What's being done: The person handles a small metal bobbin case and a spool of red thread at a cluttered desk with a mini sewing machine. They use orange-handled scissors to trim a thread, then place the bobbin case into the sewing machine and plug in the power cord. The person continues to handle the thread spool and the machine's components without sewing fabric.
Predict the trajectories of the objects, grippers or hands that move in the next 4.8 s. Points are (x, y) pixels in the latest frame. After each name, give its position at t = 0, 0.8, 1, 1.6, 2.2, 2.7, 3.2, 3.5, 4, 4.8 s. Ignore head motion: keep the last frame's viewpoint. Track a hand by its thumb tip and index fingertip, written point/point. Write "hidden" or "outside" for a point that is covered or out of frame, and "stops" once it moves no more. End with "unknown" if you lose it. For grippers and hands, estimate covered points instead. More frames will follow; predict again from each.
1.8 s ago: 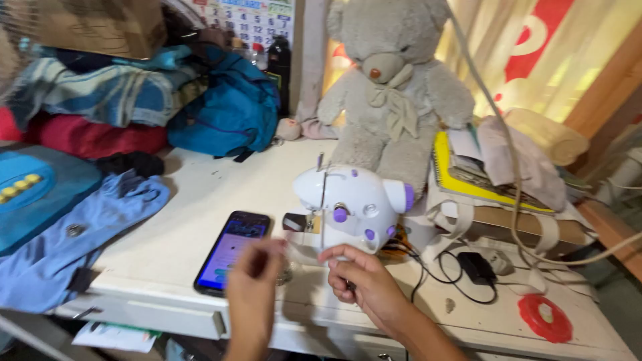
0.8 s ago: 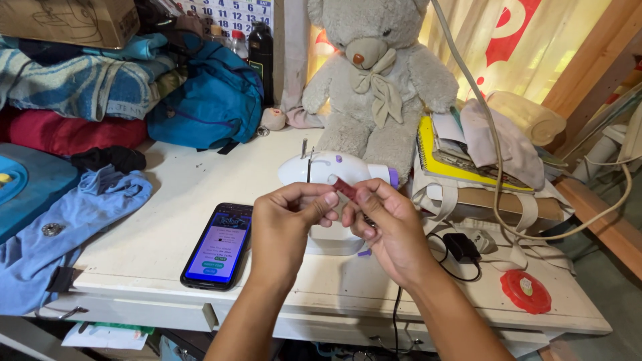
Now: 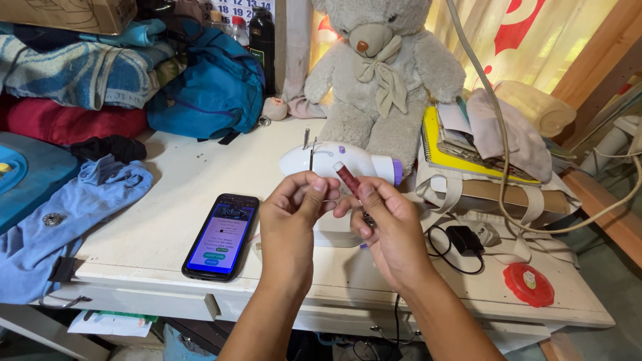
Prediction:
red thread spool: (349, 179) hidden hidden (361, 136) (340, 124) (338, 120) (343, 117) (390, 125) (415, 120) (424, 160)
small metal bobbin: (368, 219) (356, 185) (365, 187) (386, 148) (373, 129) (368, 125) (374, 127) (332, 120) (355, 156) (371, 155)
left hand: (320, 180)/(327, 183) (344, 184)/(345, 188) (342, 183)/(343, 185) (373, 159)/(368, 162) (379, 142)/(366, 121) (378, 139)/(364, 117) (379, 144)/(371, 127) (336, 130)/(331, 115) (331, 154)/(353, 155) (358, 152)/(375, 157)
right hand: (367, 186)/(347, 188) (362, 203)/(356, 194) (372, 189)/(370, 174) (393, 157)/(397, 129) (400, 129)/(385, 127) (387, 131)/(379, 107) (357, 145)/(348, 110) (386, 132)/(378, 117) (406, 123)/(407, 114) (388, 168)/(376, 159)

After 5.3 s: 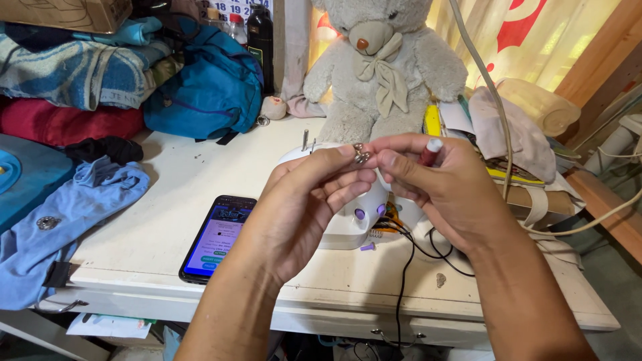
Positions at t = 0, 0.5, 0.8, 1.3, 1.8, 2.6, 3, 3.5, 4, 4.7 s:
red thread spool: (428, 155) (430, 154) (427, 159) (429, 161) (442, 148) (465, 134) (475, 130) (463, 134) (460, 138) (461, 132)
small metal bobbin: (360, 153) (355, 157) (356, 169) (342, 159) (359, 123) (370, 118) (365, 113) (372, 116) (372, 116) (353, 125)
left hand: (338, 147)/(363, 153) (335, 151)/(361, 156) (338, 162)/(364, 168) (322, 151)/(352, 154) (342, 136)/(365, 117) (372, 134)/(369, 100) (370, 131)/(366, 92) (380, 137)/(375, 98) (377, 135)/(373, 97) (357, 137)/(355, 119)
right hand: (390, 157)/(376, 152) (393, 154)/(374, 150) (385, 151)/(355, 140) (383, 156)/(373, 168) (405, 114)/(391, 124) (404, 102)/(397, 111) (414, 98)/(402, 106) (400, 105)/(395, 109) (400, 106)/(396, 104) (412, 98)/(403, 112)

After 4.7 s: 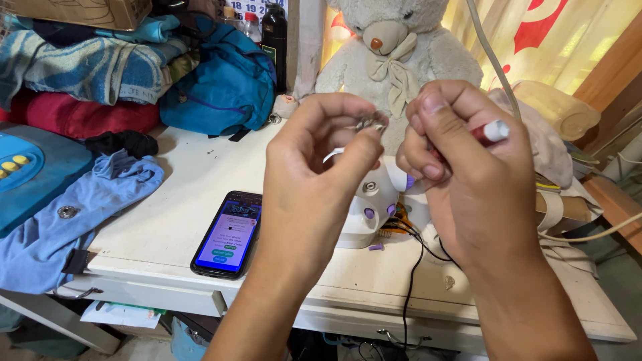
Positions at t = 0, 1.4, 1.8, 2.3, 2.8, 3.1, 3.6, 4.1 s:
red thread spool: (481, 134) (397, 213) (412, 224) (417, 198) (422, 173) (372, 100) (321, 113) (321, 129)
left hand: (375, 137)/(373, 118) (362, 173)/(367, 180) (361, 177)/(367, 193) (317, 149)/(329, 168) (228, 124)/(245, 131) (148, 58)/(172, 73) (130, 39)/(161, 58) (310, 29)/(318, 53)
right hand: (432, 99)/(422, 112) (390, 181)/(372, 181) (409, 185)/(393, 198) (421, 187)/(414, 199) (422, 162)/(401, 163) (377, 89)/(362, 79) (326, 105)/(312, 94) (334, 75)/(316, 58)

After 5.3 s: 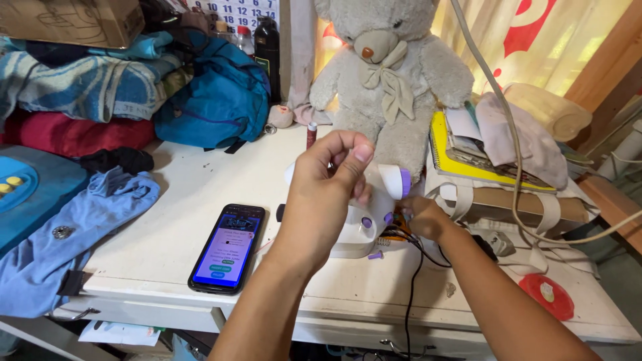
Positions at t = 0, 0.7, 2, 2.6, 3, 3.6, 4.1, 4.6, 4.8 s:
orange-handled scissors: (398, 223) (419, 206) (431, 130) (394, 217) (386, 227) (394, 231) (405, 216) (424, 217) (452, 176)
left hand: (371, 149)/(375, 159) (366, 148)/(375, 139) (360, 153)/(359, 148) (351, 136)/(354, 149) (342, 128)/(342, 138) (356, 148)/(347, 147) (355, 147)/(346, 149) (367, 149)/(361, 147) (366, 160)/(361, 158)
right hand: (414, 222)/(397, 208) (418, 220)/(409, 197) (377, 161)/(406, 136) (397, 237)/(371, 250) (393, 251)/(368, 262) (386, 252)/(376, 256) (403, 239)/(385, 249) (427, 224)/(393, 226) (426, 203)/(432, 182)

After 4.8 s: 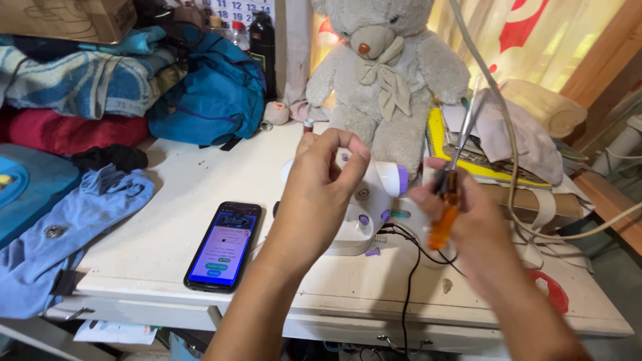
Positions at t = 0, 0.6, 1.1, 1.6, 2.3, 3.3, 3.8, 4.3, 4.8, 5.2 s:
orange-handled scissors: (451, 170) (436, 219) (401, 209) (390, 210) stops
left hand: (365, 155)/(359, 153) (378, 164)/(373, 165) (380, 169)/(374, 172) (371, 164)/(367, 163) (364, 163)/(361, 164) (318, 136)/(324, 112) (335, 138)/(309, 111) (342, 138)/(314, 105) (345, 138)/(318, 105) (343, 139)/(321, 110)
right hand: (425, 198)/(431, 177) (432, 227)/(437, 220) (380, 174)/(368, 177) (406, 159)/(393, 161) (397, 196)/(392, 198) (366, 131)/(360, 135) (357, 129)/(356, 131) (358, 135)/(360, 135) (356, 131)/(355, 132) (356, 132)/(353, 132)

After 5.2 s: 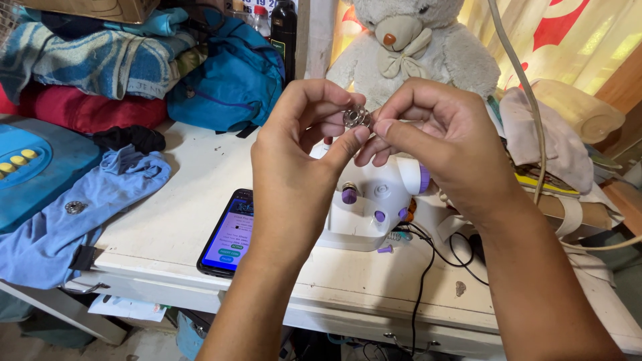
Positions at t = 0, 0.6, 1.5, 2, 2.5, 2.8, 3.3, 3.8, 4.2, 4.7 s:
left hand: (368, 133)/(348, 101) (364, 134)/(347, 101) (367, 135)/(349, 103) (367, 132)/(351, 105) (370, 127)/(349, 105) (371, 127)/(350, 102) (373, 129)/(349, 106) (382, 131)/(351, 111) (382, 135)/(352, 113) (378, 136)/(354, 116)

